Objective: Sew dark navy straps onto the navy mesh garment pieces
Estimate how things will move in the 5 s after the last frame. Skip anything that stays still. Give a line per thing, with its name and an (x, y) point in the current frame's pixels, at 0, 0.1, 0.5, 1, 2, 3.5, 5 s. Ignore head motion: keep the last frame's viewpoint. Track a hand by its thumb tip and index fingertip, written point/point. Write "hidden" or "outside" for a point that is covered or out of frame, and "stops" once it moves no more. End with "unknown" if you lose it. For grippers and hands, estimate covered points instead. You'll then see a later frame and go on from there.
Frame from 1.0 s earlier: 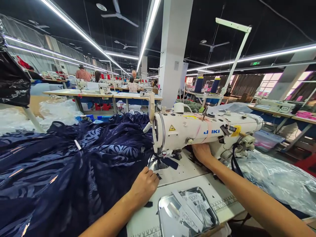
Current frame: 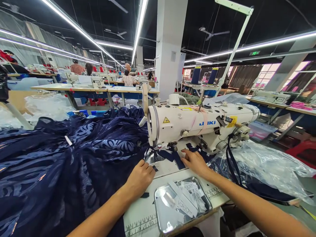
navy patterned mesh garment: (86, 178) (88, 178) (87, 180) (79, 186) (79, 186) (81, 186) (83, 179)
small navy fabric strip: (178, 159) (179, 159) (178, 160) (163, 163) (156, 167) (157, 155) (156, 156)
left hand: (152, 169)/(150, 175) (152, 169)/(151, 175) (153, 169)/(151, 176) (153, 172)/(150, 178) (154, 174)/(153, 177) (159, 167)/(160, 168) (151, 170)/(157, 164)
right hand: (184, 158)/(180, 154) (184, 162)/(180, 159) (182, 167)/(182, 171) (166, 166)/(166, 173) (160, 169)/(156, 172) (169, 160)/(159, 158) (161, 170)/(157, 162)

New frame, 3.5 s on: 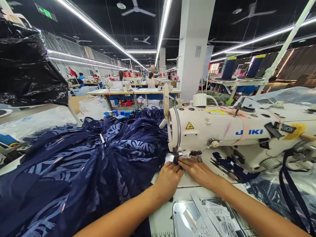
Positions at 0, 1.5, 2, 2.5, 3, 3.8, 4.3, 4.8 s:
navy patterned mesh garment: (109, 178) (110, 172) (110, 171) (109, 172) (108, 172) (109, 172) (109, 171) (109, 174)
left hand: (178, 173)/(179, 175) (169, 175)/(177, 169) (168, 172)/(176, 166) (169, 164)/(168, 165) (169, 162)/(171, 160) (170, 159)/(171, 159) (169, 157)/(170, 160) (156, 181)/(158, 184)
right hand: (190, 168)/(178, 163) (181, 177)/(177, 167) (181, 176)/(177, 164) (182, 167)/(179, 157) (194, 173)/(186, 170) (189, 174)/(183, 173) (189, 169)/(184, 168) (190, 165)/(189, 163)

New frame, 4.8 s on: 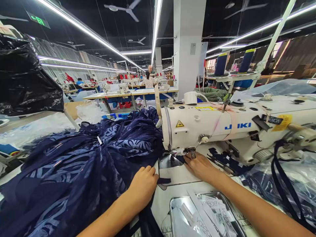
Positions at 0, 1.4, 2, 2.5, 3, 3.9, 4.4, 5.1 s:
navy patterned mesh garment: (106, 176) (112, 180) (112, 181) (106, 181) (102, 184) (112, 169) (112, 173) (112, 176)
white care label: hidden hidden hidden (202, 193) (172, 176) (171, 158) hidden hidden
left hand: (153, 180)/(155, 183) (174, 175)/(177, 176) (181, 179)/(179, 182) (179, 175)/(176, 180) (176, 174)/(174, 180) (174, 166)/(175, 171) (175, 173)/(172, 176) (173, 174)/(169, 179)
right hand: (187, 162)/(185, 161) (200, 185)/(203, 189) (226, 210)/(226, 206) (207, 185)/(211, 188) (176, 170)/(181, 172) (199, 143)/(194, 140) (208, 147)/(205, 148) (200, 163)/(193, 163)

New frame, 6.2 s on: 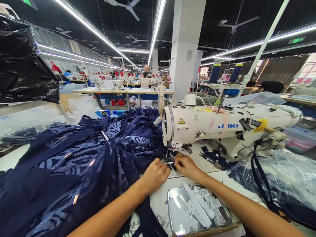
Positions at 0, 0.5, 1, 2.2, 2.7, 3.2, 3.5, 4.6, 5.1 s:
small navy fabric strip: (172, 165) (171, 164) (171, 164) (170, 155) (170, 154) (171, 155) (169, 155) stops
left hand: (167, 168)/(164, 175) (169, 167)/(167, 171) (168, 168)/(167, 172) (168, 168)/(172, 171) (171, 165)/(173, 168) (169, 164)/(171, 166) (153, 158)/(158, 159) (168, 162)/(168, 163) (163, 163)/(163, 165)
right hand: (176, 164)/(177, 168) (175, 163)/(177, 168) (174, 163)/(174, 169) (180, 162)/(170, 159) (181, 160)/(171, 157) (180, 158)/(170, 156) (176, 165)/(172, 161) (177, 162)/(172, 165) (177, 163)/(172, 164)

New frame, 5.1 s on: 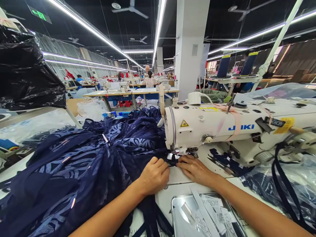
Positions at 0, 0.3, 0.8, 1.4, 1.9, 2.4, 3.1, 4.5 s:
left hand: (167, 168)/(167, 170) (164, 170)/(167, 167) (170, 167)/(174, 163) (169, 170)/(174, 167) (168, 171)/(174, 166) (167, 166)/(173, 162) (167, 160)/(168, 157) (169, 157)/(169, 156)
right hand: (183, 167)/(176, 168) (182, 166)/(176, 168) (182, 167)/(175, 167) (183, 167)/(175, 167) (183, 167)/(176, 167) (181, 168)/(175, 162) (188, 171)/(184, 168) (185, 168)/(180, 170)

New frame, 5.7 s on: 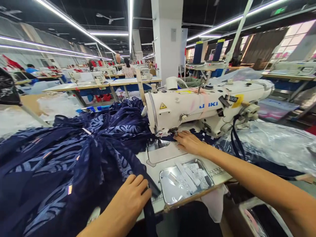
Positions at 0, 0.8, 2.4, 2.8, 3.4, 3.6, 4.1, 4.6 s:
navy patterned mesh garment: (94, 171) (94, 152) (85, 155) (80, 160) (88, 166) (91, 163) (94, 163) (84, 161)
left hand: (141, 195)/(145, 200) (144, 151)/(146, 152) (136, 149)/(140, 150) (142, 152)/(144, 154) (151, 168)/(156, 168) (151, 163)/(156, 164) (162, 156)/(169, 158) (166, 153)/(165, 156)
right hand: (178, 144)/(175, 141) (188, 126)/(183, 124) unknown

